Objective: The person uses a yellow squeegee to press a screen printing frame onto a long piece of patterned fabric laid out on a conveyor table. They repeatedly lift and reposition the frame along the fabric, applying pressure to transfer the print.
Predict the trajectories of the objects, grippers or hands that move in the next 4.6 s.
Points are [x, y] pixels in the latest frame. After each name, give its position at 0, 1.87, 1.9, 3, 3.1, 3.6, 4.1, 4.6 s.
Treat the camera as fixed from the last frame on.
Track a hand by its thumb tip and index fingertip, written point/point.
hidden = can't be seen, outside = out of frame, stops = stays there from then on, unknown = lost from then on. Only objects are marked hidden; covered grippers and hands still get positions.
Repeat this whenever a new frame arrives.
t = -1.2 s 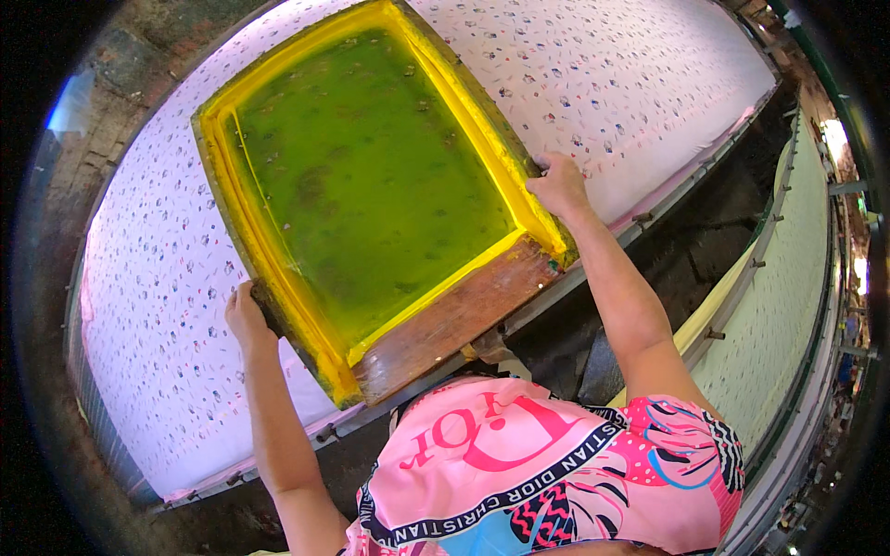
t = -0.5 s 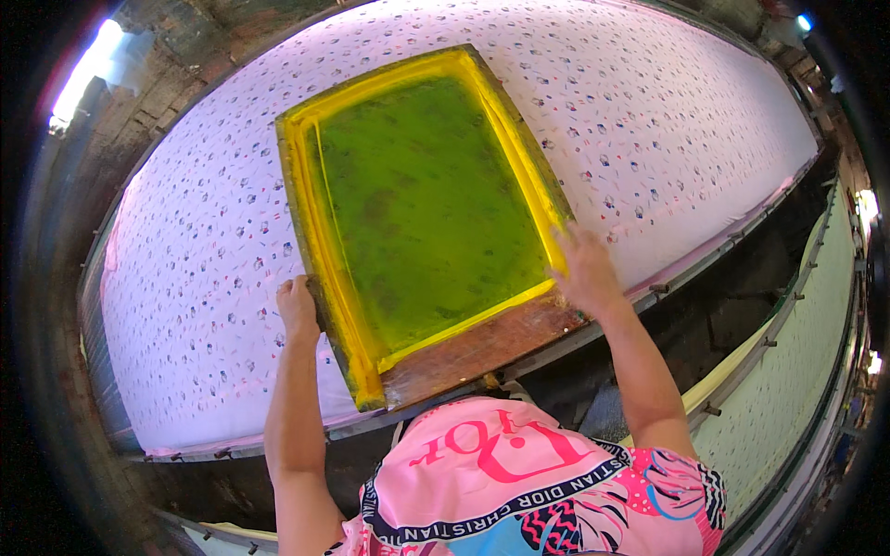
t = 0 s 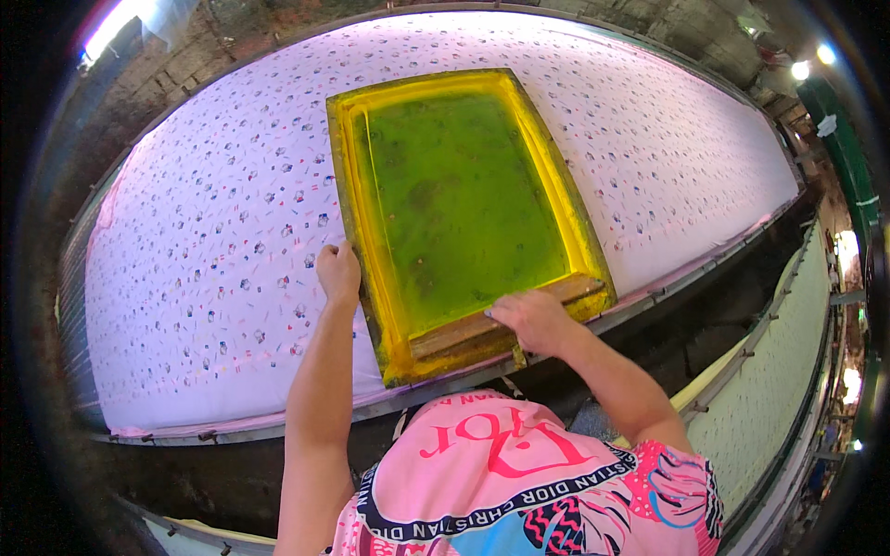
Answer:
wooden squeegee: [503, 316] [434, 99] [435, 99] [506, 307] [507, 314] [511, 329] stops
left hand: [344, 242]/[342, 255] [328, 267]/[330, 279] [328, 266]/[330, 279] [338, 237]/[337, 246] [337, 236]/[336, 244] [325, 236]/[320, 249] [315, 250]/[308, 263] [313, 260]/[314, 276]
right hand: [515, 324]/[497, 313] [440, 98]/[421, 93] [440, 98]/[422, 92] [509, 309]/[490, 302] [510, 321]/[491, 311] [515, 357]/[507, 329] [577, 261]/[584, 238] [580, 253]/[587, 240]

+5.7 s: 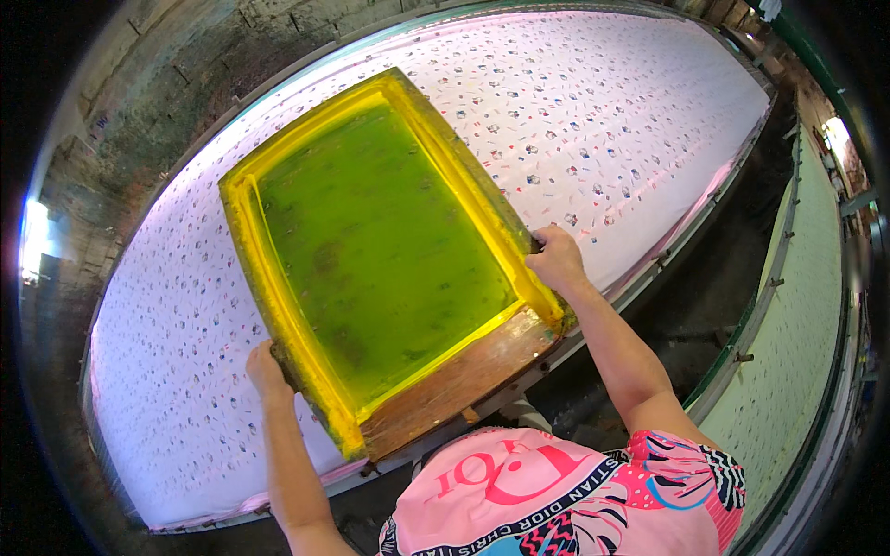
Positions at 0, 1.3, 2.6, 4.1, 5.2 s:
yellow screen printing frame with green mesh: [382, 257] [429, 235] stops
wooden squeegee: [462, 382] [510, 335] [386, 157] [484, 278] [526, 336]
left hand: [267, 341]/[273, 343] [328, 307]/[333, 314] [324, 319]/[330, 326] [322, 303]/[326, 311] [305, 316]/[303, 330]
right hand: [530, 258]/[531, 243] [521, 338]/[498, 331] [397, 158]/[376, 156] [495, 278]/[480, 276] [561, 288]/[555, 261]

